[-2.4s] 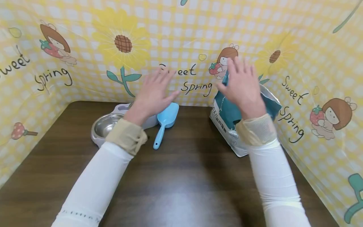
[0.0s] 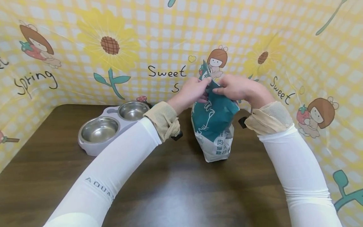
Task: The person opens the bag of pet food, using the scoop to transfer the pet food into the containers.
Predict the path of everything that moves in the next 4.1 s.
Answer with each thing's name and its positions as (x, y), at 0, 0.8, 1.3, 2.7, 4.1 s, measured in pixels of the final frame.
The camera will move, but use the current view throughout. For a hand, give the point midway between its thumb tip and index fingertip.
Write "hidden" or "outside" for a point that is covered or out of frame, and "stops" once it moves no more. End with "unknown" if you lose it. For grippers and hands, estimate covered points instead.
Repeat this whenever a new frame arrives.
right hand: (213, 93) (210, 67) (201, 76) (204, 78) (205, 77)

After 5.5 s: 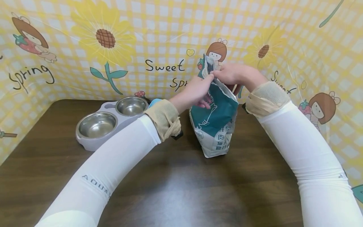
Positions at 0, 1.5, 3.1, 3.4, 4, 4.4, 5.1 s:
teal and white pet food bag: (214, 115) (214, 109) (234, 108) (223, 110) (214, 115) (212, 116) (210, 114)
left hand: (206, 83) (198, 80) (202, 98) (191, 104) (182, 116) (181, 119) (170, 114)
right hand: (207, 78) (239, 75) unknown

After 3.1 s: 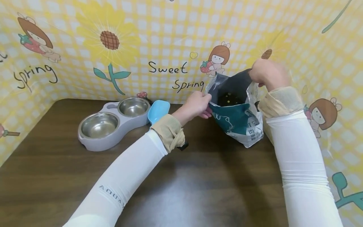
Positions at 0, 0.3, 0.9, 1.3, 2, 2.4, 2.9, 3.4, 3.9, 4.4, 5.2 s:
teal and white pet food bag: (235, 112) (225, 114) (216, 119) (213, 119) (212, 118) (213, 115) (212, 114) (212, 115) (209, 116) stops
light blue plastic scoop: (158, 114) (158, 114) (158, 114) (158, 114) (158, 114) (158, 114) (153, 118) (153, 118) (154, 120) (141, 107) (146, 112)
left hand: (204, 101) (193, 107) (184, 119) (183, 121) (172, 116) (146, 128) (147, 126) (147, 136) (142, 132) (130, 115) (136, 114)

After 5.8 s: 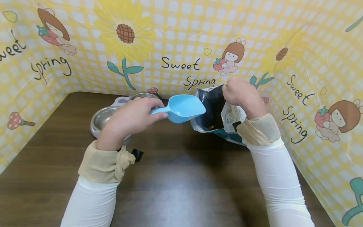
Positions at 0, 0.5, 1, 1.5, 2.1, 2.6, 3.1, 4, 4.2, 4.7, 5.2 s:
light blue plastic scoop: (181, 108) (187, 110) (190, 111) (197, 112) (202, 111) (207, 109) (208, 113) (208, 115) (206, 116) (205, 113) (205, 107)
left hand: (160, 115) (168, 117) (174, 117) (181, 117) (189, 117) (195, 114) (197, 119) (197, 121) (195, 121) (191, 118) (189, 113)
right hand: (222, 92) (214, 93) (211, 94) (210, 94) (210, 95) (213, 95) (213, 94) (212, 95) (212, 94) (216, 92) (220, 90)

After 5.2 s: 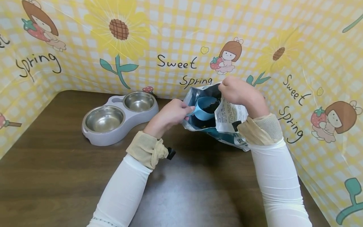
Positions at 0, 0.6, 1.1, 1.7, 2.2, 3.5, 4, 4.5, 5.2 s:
light blue plastic scoop: (204, 108) (201, 108) (200, 107) (196, 105) (186, 104) (130, 98) stops
left hand: (186, 114) (181, 112) (179, 110) (172, 109) (158, 108) (110, 103) stops

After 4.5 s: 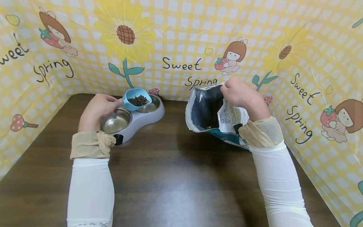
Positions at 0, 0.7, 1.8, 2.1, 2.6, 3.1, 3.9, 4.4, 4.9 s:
light blue plastic scoop: (134, 100) (136, 101) (142, 98) (142, 98) (141, 94) (144, 81) (182, 102) (198, 109) (204, 110)
left hand: (118, 104) (120, 103) (127, 102) (126, 102) (125, 98) (126, 93) (153, 108) (176, 113) (189, 115)

